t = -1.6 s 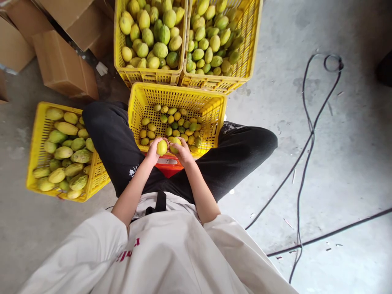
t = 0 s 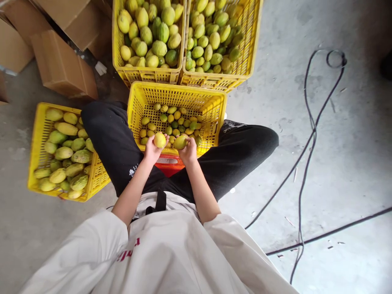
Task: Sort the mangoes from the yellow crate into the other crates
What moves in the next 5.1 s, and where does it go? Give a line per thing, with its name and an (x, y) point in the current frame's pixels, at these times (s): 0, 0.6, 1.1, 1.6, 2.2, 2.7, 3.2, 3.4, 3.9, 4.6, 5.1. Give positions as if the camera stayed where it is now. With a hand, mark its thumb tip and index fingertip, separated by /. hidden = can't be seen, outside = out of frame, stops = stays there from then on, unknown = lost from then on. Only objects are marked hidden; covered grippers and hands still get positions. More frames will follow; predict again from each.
round yellow mango: (160, 140) (163, 147) (159, 146) (162, 150) (160, 146) (163, 147) (160, 139) stops
left hand: (157, 130)/(160, 133) (167, 137)/(165, 138) (159, 131)/(157, 136) (163, 137)/(164, 143) (157, 132)/(162, 138) (165, 135)/(164, 139) (155, 132)/(159, 132) (156, 130)/(159, 132) (157, 132)/(162, 132) (162, 131)/(159, 136) (158, 134)/(162, 132)
right hand: (183, 134)/(182, 136) (176, 137)/(178, 137) (184, 131)/(182, 135) (172, 140)/(173, 140) (185, 133)/(183, 135) (173, 139)/(174, 138) (182, 135)/(181, 134) (184, 133)/(184, 136) (181, 134)/(183, 135) (181, 134)/(180, 136) (184, 135)/(184, 135)

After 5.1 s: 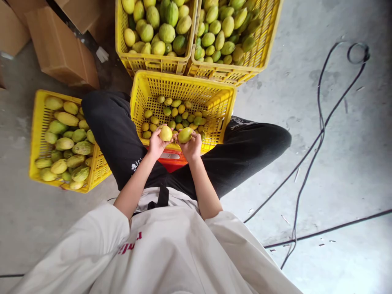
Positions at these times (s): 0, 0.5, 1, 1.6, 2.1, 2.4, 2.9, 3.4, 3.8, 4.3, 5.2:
left hand: (162, 128)/(166, 125) (173, 131)/(170, 130) (164, 128)/(166, 124) (172, 131)/(169, 129) (164, 128)/(164, 125) (171, 132)/(167, 127) (165, 129)/(167, 125) (175, 131)/(170, 130) (165, 131)/(170, 128) (169, 128)/(164, 127) (163, 126)/(166, 126)
right hand: (189, 130)/(188, 130) (180, 130)/(184, 130) (186, 129)/(183, 126) (179, 133)/(181, 130) (186, 131)/(185, 128) (181, 131)/(184, 129) (189, 129)/(188, 128) (180, 131)/(185, 129) (181, 130)/(185, 129) (187, 127)/(185, 129) (190, 129)/(188, 130)

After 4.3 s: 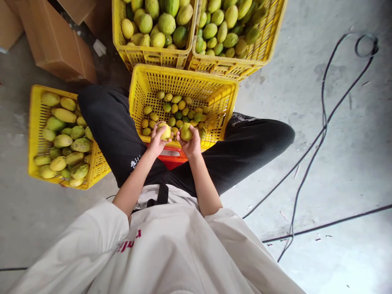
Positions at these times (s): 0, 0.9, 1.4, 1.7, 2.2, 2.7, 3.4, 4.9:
right hand: (187, 123)/(185, 126) (190, 126)/(188, 126) (181, 128)/(187, 128) (181, 127)/(183, 127) (186, 126)/(186, 126) (181, 127)/(184, 126) (181, 125)/(184, 125) (188, 127)/(186, 123)

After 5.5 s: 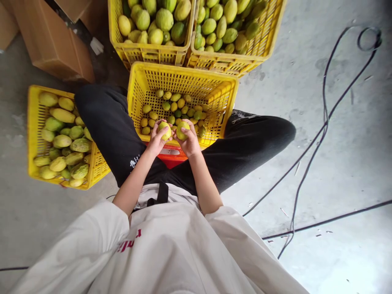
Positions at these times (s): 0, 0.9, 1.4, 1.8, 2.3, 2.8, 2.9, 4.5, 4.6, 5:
round yellow mango: (165, 131) (160, 131) (158, 134) (161, 137) outside hidden hidden hidden hidden hidden
yellow-green mango: (183, 131) (182, 130) (198, 85) hidden hidden hidden hidden hidden hidden hidden
left hand: (170, 125)/(164, 123) (158, 122)/(159, 126) (155, 127)/(156, 131) (162, 132)/(159, 132) (125, 17)/(131, 11) unknown
right hand: (178, 127)/(183, 121) (186, 126)/(184, 120) (203, 67)/(198, 76) (178, 126)/(178, 126) (178, 135)/(176, 136) (177, 137)/(175, 139) (177, 137)/(175, 138) (175, 100)/(173, 101) (173, 99)/(172, 102) (178, 108)/(177, 103)

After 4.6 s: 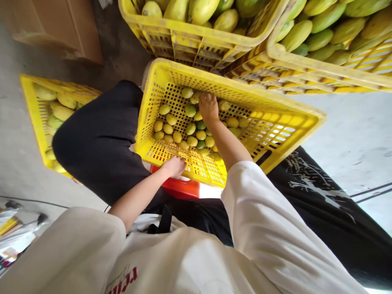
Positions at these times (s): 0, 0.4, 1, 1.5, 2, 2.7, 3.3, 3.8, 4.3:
dark green mango: hidden hidden hidden hidden hidden (200, 123) (213, 174) (199, 202) (181, 160)
oblong yellow mango: hidden hidden hidden hidden hidden (204, 134) (216, 192) (208, 219) (201, 184)
left hand: (186, 175)/(182, 166) (183, 173)/(183, 165) (185, 176)/(183, 165) (184, 173)/(183, 165) (182, 174)/(182, 165) (180, 169)/(182, 163) (194, 178)/(198, 154) (197, 211)/(199, 178) (178, 158)/(180, 158)
right hand: (201, 99)/(198, 99) (204, 111)/(205, 102) (200, 129)/(204, 123) (199, 128)/(203, 123) (199, 127)/(204, 122) (197, 118)/(199, 122) (207, 194)/(210, 149) (190, 218)/(202, 190) (202, 181)/(207, 166)

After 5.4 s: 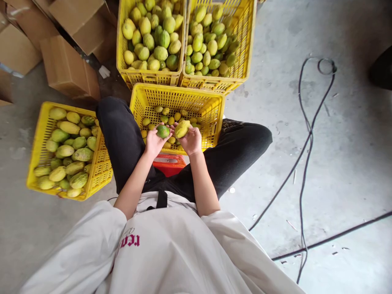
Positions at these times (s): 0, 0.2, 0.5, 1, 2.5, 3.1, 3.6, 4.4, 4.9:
left hand: (159, 124)/(162, 124) (160, 123)/(160, 126) (167, 126)/(163, 129) (163, 126)/(162, 128) (159, 125)/(165, 124) (165, 127)/(164, 129) (158, 126)/(160, 125) stops
right hand: (187, 122)/(182, 123) (186, 121)/(184, 125) (177, 122)/(179, 126) (186, 118)/(184, 129) (181, 120)/(178, 127) (177, 125)/(177, 126) (186, 121)/(180, 123) (179, 120)/(181, 123) (189, 121)/(187, 126)

